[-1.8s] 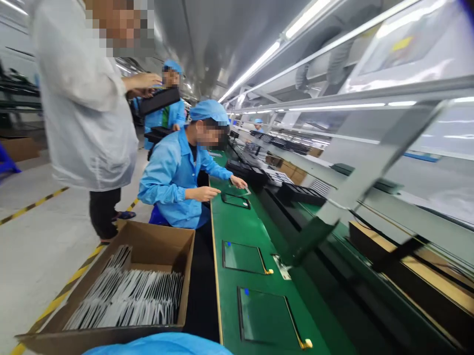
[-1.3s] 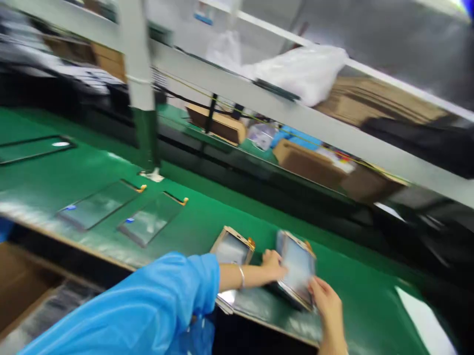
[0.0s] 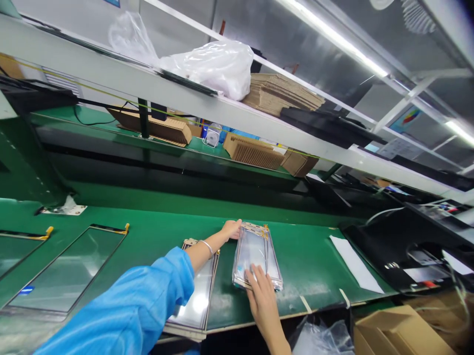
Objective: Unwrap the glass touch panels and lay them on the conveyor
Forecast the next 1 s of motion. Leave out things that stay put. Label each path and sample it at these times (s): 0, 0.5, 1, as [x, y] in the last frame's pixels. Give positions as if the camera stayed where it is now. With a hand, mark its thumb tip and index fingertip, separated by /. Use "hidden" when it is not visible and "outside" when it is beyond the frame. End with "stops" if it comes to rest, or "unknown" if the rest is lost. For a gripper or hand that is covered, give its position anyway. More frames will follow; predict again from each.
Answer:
film-wrapped glass touch panel: [256, 255] [259, 249] [271, 245]
left hand: [244, 221]/[244, 227] [251, 214]/[249, 217] [269, 236]/[268, 233]
right hand: [252, 288]/[245, 271] [258, 284]/[256, 267] [277, 252]/[279, 247]

